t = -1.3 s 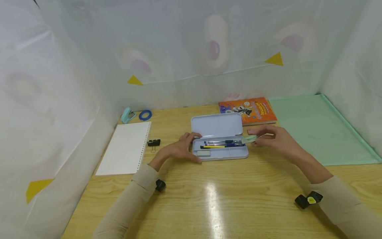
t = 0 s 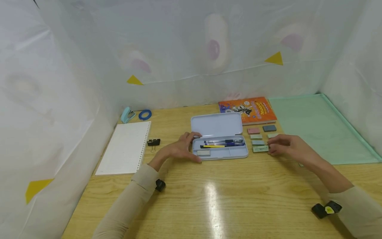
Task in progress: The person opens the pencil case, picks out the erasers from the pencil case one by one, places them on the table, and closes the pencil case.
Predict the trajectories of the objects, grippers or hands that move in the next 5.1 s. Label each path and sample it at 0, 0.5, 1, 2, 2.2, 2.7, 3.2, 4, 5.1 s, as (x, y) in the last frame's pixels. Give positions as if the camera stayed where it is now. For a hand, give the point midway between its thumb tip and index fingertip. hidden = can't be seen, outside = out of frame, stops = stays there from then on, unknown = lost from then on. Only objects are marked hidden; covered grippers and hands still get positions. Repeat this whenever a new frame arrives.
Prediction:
white eraser: (204, 153) (204, 153) (204, 153) (204, 153) (201, 154) (203, 154) (215, 151) (262, 141) (278, 148)
right hand: (271, 144) (262, 136) (219, 147) (207, 153) (206, 153) (208, 152) (219, 147) (269, 137) (292, 143)

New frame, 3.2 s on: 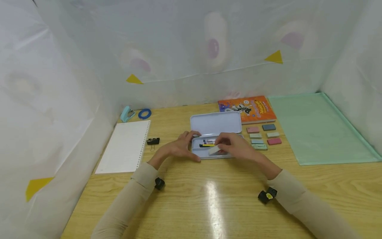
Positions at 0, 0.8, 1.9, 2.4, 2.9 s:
white eraser: (214, 150) (261, 140) (277, 147) stops
left hand: (202, 147) (202, 147) (202, 147) (202, 147) (193, 145)
right hand: (218, 146) (268, 136) (291, 142) (277, 130) (246, 112)

